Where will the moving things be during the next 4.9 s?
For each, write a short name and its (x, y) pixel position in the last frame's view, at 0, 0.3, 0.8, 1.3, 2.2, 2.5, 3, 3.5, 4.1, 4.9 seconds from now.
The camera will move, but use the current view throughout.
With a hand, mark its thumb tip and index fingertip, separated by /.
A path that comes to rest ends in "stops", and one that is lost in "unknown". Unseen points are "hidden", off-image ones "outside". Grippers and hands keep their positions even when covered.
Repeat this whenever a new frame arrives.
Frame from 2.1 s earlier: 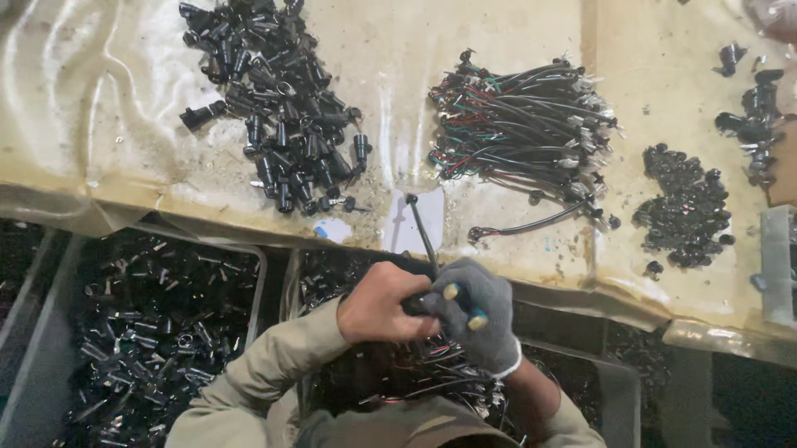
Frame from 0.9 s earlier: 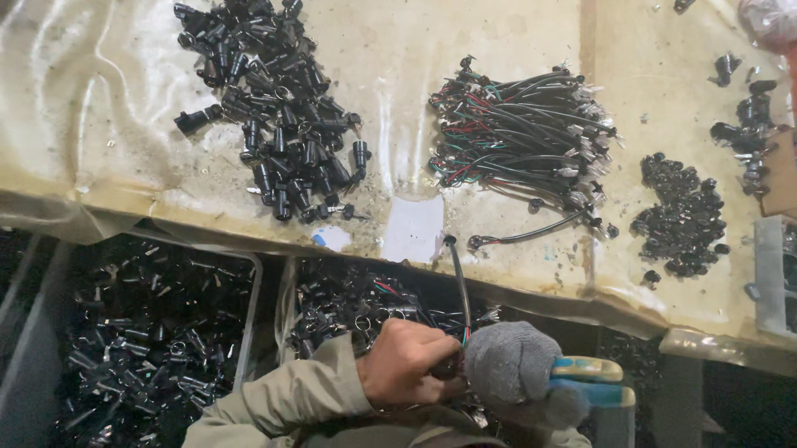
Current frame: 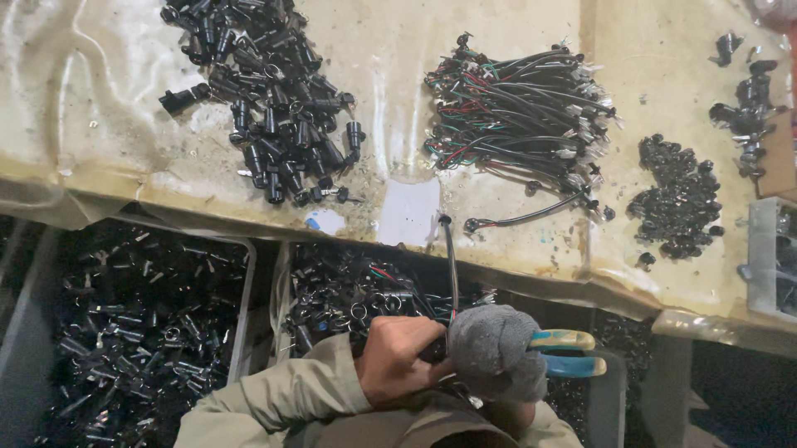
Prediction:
blue and yellow handled pliers: (555, 352) (541, 308) (474, 231) (452, 234) (459, 230) (568, 328) (504, 312) (580, 361) (559, 373) (502, 146)
black ignition lock barrel: (355, 136) (355, 136) (355, 136) (371, 149) (395, 274) (411, 301) (424, 308) (449, 355) (448, 352) hidden
black sleeved wire harness: (529, 217) (529, 217) (529, 217) (524, 206) (522, 189) (544, 222) (460, 230) (463, 264) (463, 254) hidden
left hand: (453, 366)/(443, 339) (425, 354)/(428, 331) (398, 205)/(397, 179) (382, 166)/(367, 130) (406, 292)/(406, 283) (436, 314)/(435, 302) (442, 324)/(437, 303) (456, 378)/(452, 345) (463, 372)/(460, 343) outside
right hand: (511, 368)/(509, 375) (523, 315)/(505, 320) (461, 238)/(473, 217) (444, 243)/(456, 219) (450, 236)/(463, 219) (485, 298)/(502, 281) (463, 310)/(473, 301) (524, 365)/(517, 358) (482, 357)/(500, 365) (491, 142)/(512, 135)

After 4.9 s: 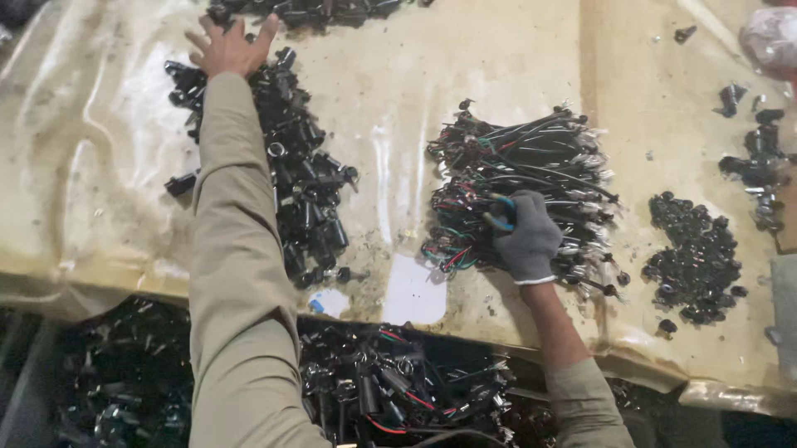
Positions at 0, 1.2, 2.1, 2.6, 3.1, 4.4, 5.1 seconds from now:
blue and yellow handled pliers: (501, 213) (505, 266) (441, 304) (430, 303) (454, 307) outside (411, 297)
black ignition lock barrel: hidden (360, 154) (374, 323) outside (385, 371) (443, 411) hidden
black sleeved wire harness: hidden hidden (500, 250) (500, 250) (519, 257) (441, 349) hidden
left hand: (297, 11)/outside (376, 161)/(373, 138) (373, 338)/(384, 322) outside (385, 400)/(409, 375) (457, 417)/(452, 397) (381, 214)/(373, 197)
right hand: (490, 209)/(511, 203) (483, 243)/(504, 241) (428, 314)/(436, 290) (427, 317)/(427, 292) (440, 311)/(455, 295) (518, 419)/(520, 443) (421, 301)/(419, 278)

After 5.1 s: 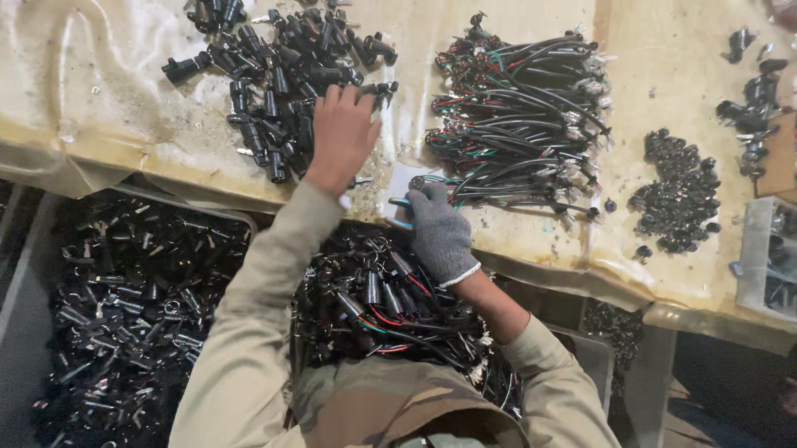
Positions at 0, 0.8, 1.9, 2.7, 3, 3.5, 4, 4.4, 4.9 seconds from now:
blue and yellow handled pliers: (403, 213) (585, 255) (557, 325) (478, 194) (492, 180) (440, 249) (449, 261) (455, 271) (487, 174)
black ignition lock barrel: (371, 91) (402, 241) (439, 313) (319, 169) (346, 202) (365, 225) (374, 250) (360, 251) (365, 257)
black sleeved wire harness: hidden (533, 171) (443, 242) (387, 184) (414, 197) (404, 224) (413, 253) (401, 249) (407, 174)
black sleeved wire harness: hidden hidden (458, 237) (390, 169) (404, 177) (426, 200) (409, 193) (417, 201) (429, 191)
left hand: (379, 127)/(372, 108) (416, 264)/(415, 246) (442, 336)/(446, 298) (337, 167)/(347, 156) (371, 201)/(368, 197) (379, 222)/(383, 218) (391, 241)/(384, 241) (382, 234)/(377, 239) (367, 250)/(367, 237)
right hand: (413, 218)/(413, 195) (527, 203)/(537, 208) (528, 328)/(510, 325) (463, 189)/(479, 177) (474, 178)/(495, 164) (415, 232)/(426, 226) (419, 242)/(437, 233) (409, 255)/(437, 245) (469, 167)/(496, 158)

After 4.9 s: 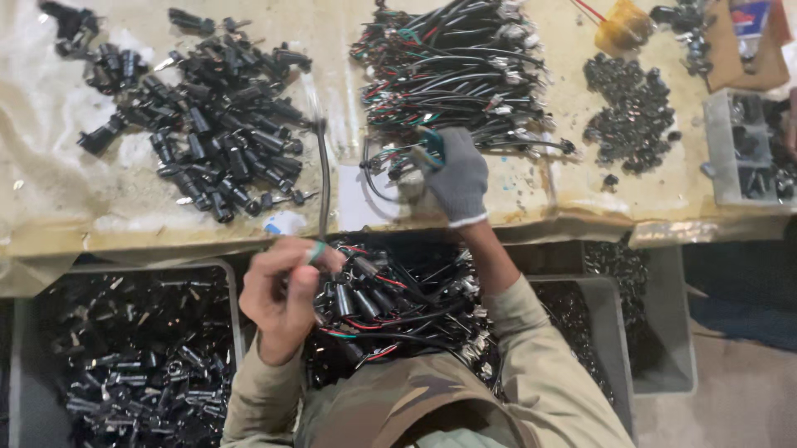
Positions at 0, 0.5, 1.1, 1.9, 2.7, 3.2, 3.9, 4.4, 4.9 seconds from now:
blue and yellow handled pliers: (431, 151) (458, 174) stops
yellow oil bottle with red spout: (624, 29) (624, 29) (633, 20) (476, 208) (470, 213) (673, 200) outside outside outside
black sleeved wire harness: (375, 185) (388, 207) stops
left hand: (308, 267)/(305, 254) (395, 325)/(396, 310) (365, 327)/(364, 316) (372, 312)/(368, 304) (353, 320)/(357, 310) (354, 316)/(357, 304) (349, 313)/(354, 304) (349, 314)/(353, 304) (355, 313)/(353, 305)
right hand: (410, 149)/(433, 134) (555, 75)/(586, 53) (609, 25)/(635, 23) (474, 243)/(466, 214) (460, 246)/(467, 214) (631, 202)/(660, 191) (783, 207)/outside outside outside

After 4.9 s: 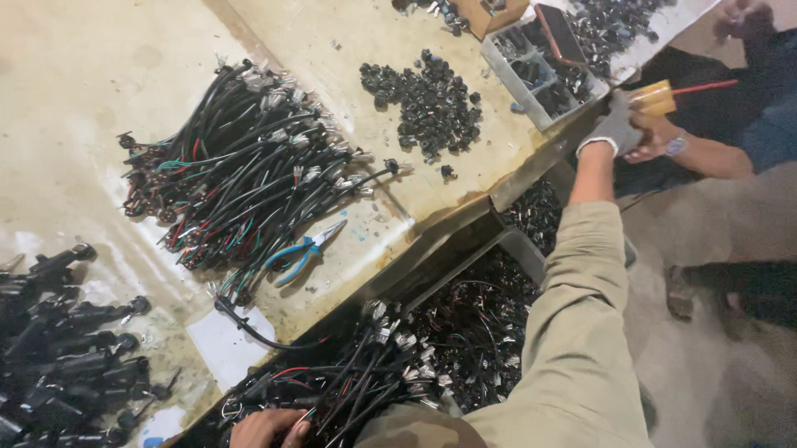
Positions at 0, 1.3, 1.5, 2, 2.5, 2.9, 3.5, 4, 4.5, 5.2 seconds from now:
blue and yellow handled pliers: (306, 251) (299, 260) (315, 265) (304, 338) (306, 229) (347, 205) (320, 246) (275, 319) (339, 304) (274, 296)
black ignition lock barrel: hidden hidden hidden hidden (243, 380) (251, 309) hidden hidden hidden hidden
black sleeved wire harness: hidden hidden hidden hidden (281, 307) (311, 263) hidden hidden hidden hidden
black ignition lock barrel: (70, 258) (70, 258) (70, 258) (70, 258) (70, 258) (70, 258) (70, 258) (70, 258) (83, 275) outside
black sleeved wire harness: hidden hidden hidden hidden hidden hidden (297, 299) (304, 258) (297, 256) (293, 251)
left hand: (306, 424)/(300, 417) outside/(315, 444) outside outside outside/(265, 441) (236, 285)/(212, 255) outside/(297, 441) (165, 342)/(142, 305) (112, 277)/(81, 265) outside
right hand: (628, 71)/(635, 86) (300, 285)/(283, 250) (302, 274)/(294, 255) (291, 356)/(272, 334) (255, 262)/(270, 260) (315, 223)/(322, 223) (299, 266)/(318, 250) (268, 335)/(264, 311) (298, 321)/(291, 308) (255, 323)/(263, 299)

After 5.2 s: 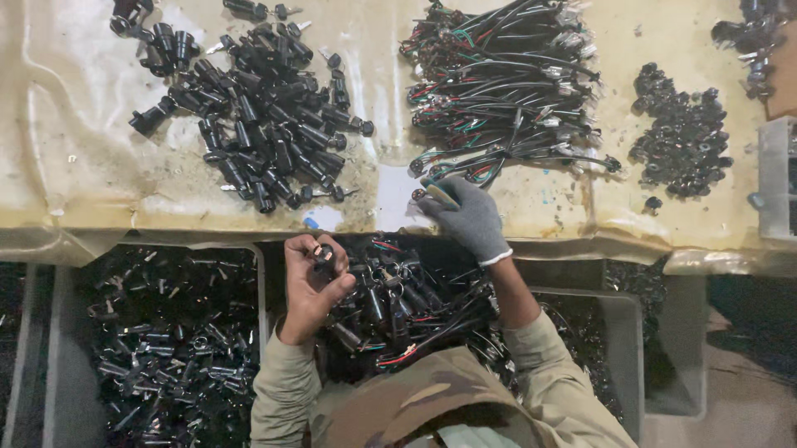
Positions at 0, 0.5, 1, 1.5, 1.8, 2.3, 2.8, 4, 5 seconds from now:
blue and yellow handled pliers: (437, 198) (421, 215) (406, 210) (405, 209) (390, 222) (391, 215) (496, 298) (457, 292) (438, 191)
black ignition lock barrel: (324, 259) (389, 276) (349, 279) (347, 274) (347, 272) (347, 270) (392, 294) (409, 295) hidden
black sleeved wire harness: (493, 174) (497, 177) (486, 186) (482, 183) (473, 187) (472, 187) (442, 306) hidden hidden
left hand: (354, 278)/(317, 250) (406, 289)/(389, 253) (343, 290)/(357, 275) (360, 285)/(358, 266) (369, 275)/(366, 265) (363, 271)/(363, 253) (413, 301)/(412, 287) (427, 305)/(412, 290) (393, 384)/(440, 363)
right hand: (422, 206)/(436, 194) (403, 217)/(433, 195) (398, 214)/(415, 197) (393, 218)/(404, 189) (388, 224)/(394, 203) (403, 223)/(397, 206) (458, 286)/(458, 282) (431, 289)/(436, 281) (424, 196)/(427, 173)

